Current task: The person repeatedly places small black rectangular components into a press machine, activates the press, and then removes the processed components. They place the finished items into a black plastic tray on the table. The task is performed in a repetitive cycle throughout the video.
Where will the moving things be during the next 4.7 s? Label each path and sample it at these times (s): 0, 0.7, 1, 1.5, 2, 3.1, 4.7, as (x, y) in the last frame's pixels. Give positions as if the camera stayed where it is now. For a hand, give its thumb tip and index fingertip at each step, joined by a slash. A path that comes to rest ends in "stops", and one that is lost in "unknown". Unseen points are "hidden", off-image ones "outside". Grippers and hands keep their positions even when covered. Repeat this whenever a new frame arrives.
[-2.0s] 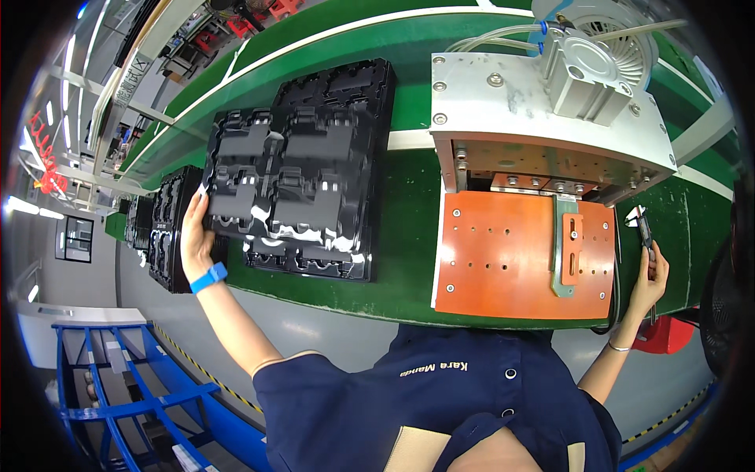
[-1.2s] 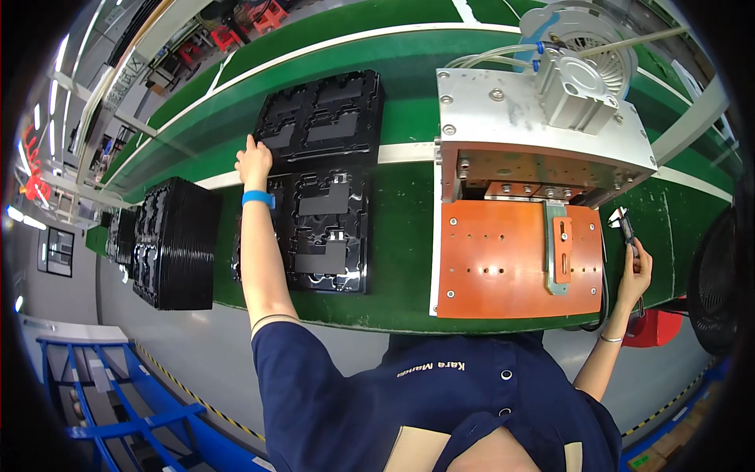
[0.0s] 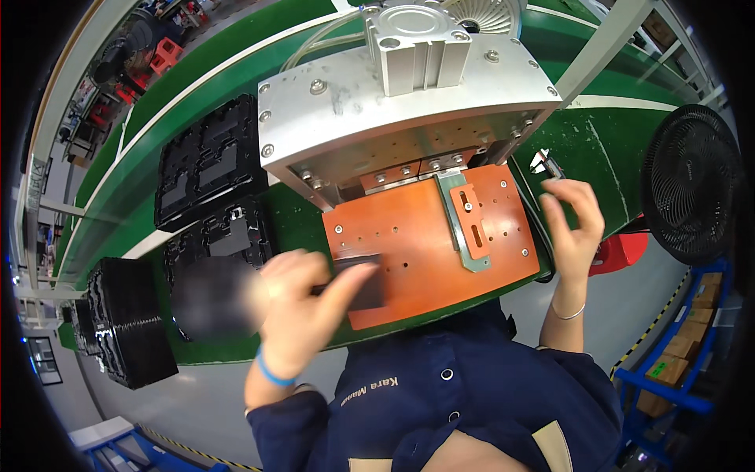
black L-shaped battery cell: (356, 283) (423, 266) (424, 267) (427, 270) (425, 268) (420, 251) (417, 223)
left hand: (355, 263)/(310, 288) (399, 301)/(409, 273) (391, 305)/(413, 277) (390, 306)/(414, 279) (389, 308)/(413, 281) (385, 296)/(413, 262) (384, 269)/(410, 234)
right hand: (542, 201)/(545, 186) (443, 245)/(433, 227) (444, 242)/(432, 227) (445, 246)/(427, 231) (458, 242)/(451, 231) (476, 244)/(482, 231) (471, 258)/(483, 238)

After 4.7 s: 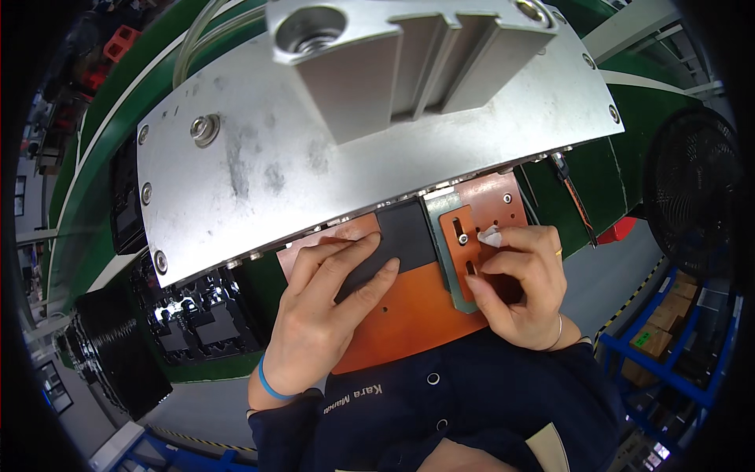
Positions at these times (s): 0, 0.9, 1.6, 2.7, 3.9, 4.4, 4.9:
digital caliper: (566, 179) (566, 179) (566, 179) (566, 179) (566, 179) (570, 171) (511, 241)
black L-shaped battery cell: (398, 243) (398, 244) (397, 243) (397, 243) (367, 333) (357, 301) (373, 311)
left hand: (362, 300)/(391, 261) (362, 300)/(391, 264) (365, 300)/(393, 269) (366, 298)/(393, 268) (363, 349)/(364, 305) (364, 279)/(346, 260) (384, 289)/(369, 273)
right hand: (464, 281)/(480, 266) (435, 309)/(432, 264) (433, 308)/(432, 263) (435, 308)/(431, 261) (496, 265)/(501, 245) (572, 183)/(578, 171) (511, 258)/(532, 211)

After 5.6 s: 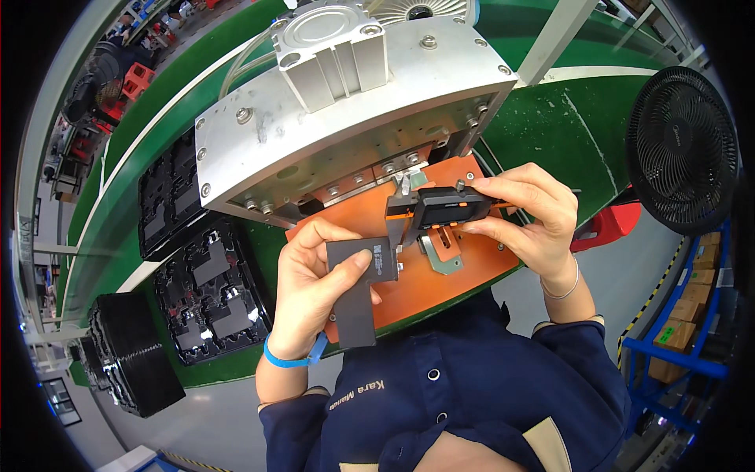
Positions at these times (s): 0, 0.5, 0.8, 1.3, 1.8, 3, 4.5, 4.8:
digital caliper: (462, 206) (462, 215) (459, 221) (459, 224) (568, 153) (529, 165) stops
black L-shaped battery cell: (357, 274) (356, 273) (355, 274) (357, 272) (166, 284) hidden (174, 289) (174, 289)
black L-shaped battery cell: (212, 264) (212, 264) (212, 264) (212, 264) (212, 264) (195, 260) (389, 274) (387, 273)
left hand: (363, 253)/(354, 243) (363, 251)/(354, 242) (361, 253)/(352, 243) (363, 251)/(356, 242) (174, 292)/(164, 287) (212, 273)/(195, 282) unknown
right hand: (466, 227)/(474, 181) (467, 234)/(477, 188) (464, 241)/(470, 192) (464, 244)/(470, 196) (571, 175)/(577, 146) (547, 163)/(554, 145) (417, 250)/(400, 238) (417, 247)/(402, 235)

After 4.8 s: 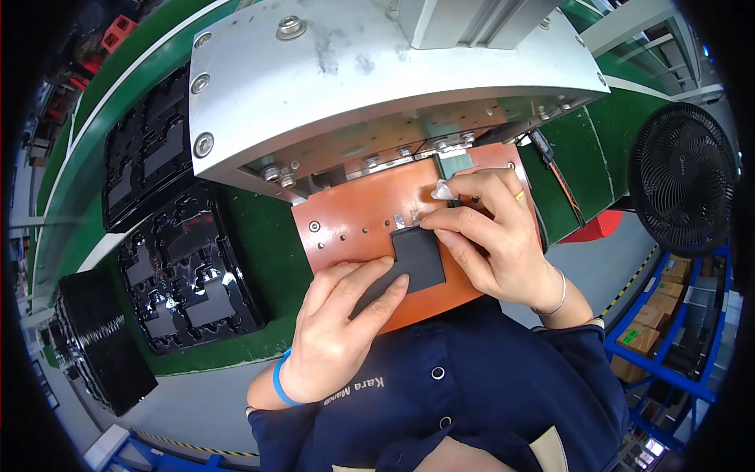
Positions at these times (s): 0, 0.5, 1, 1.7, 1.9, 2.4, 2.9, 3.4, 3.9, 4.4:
black L-shaped battery cell: (410, 263) (412, 269) (422, 299) (424, 310) (423, 310) (425, 306) (433, 312) stops
left hand: (372, 312)/(401, 280) (378, 306)/(407, 280) (390, 307)/(392, 283) (393, 312)/(398, 290) (391, 311)/(396, 289) (396, 309)/(398, 288) (403, 310)/(408, 291) stops
right hand: (443, 235)/(431, 221) (426, 275)/(433, 233) (463, 271)/(449, 260) (460, 285)/(452, 279) (463, 274)/(450, 277) (456, 274)/(449, 276) (473, 269)/(458, 277) (471, 283)/(459, 281) stops

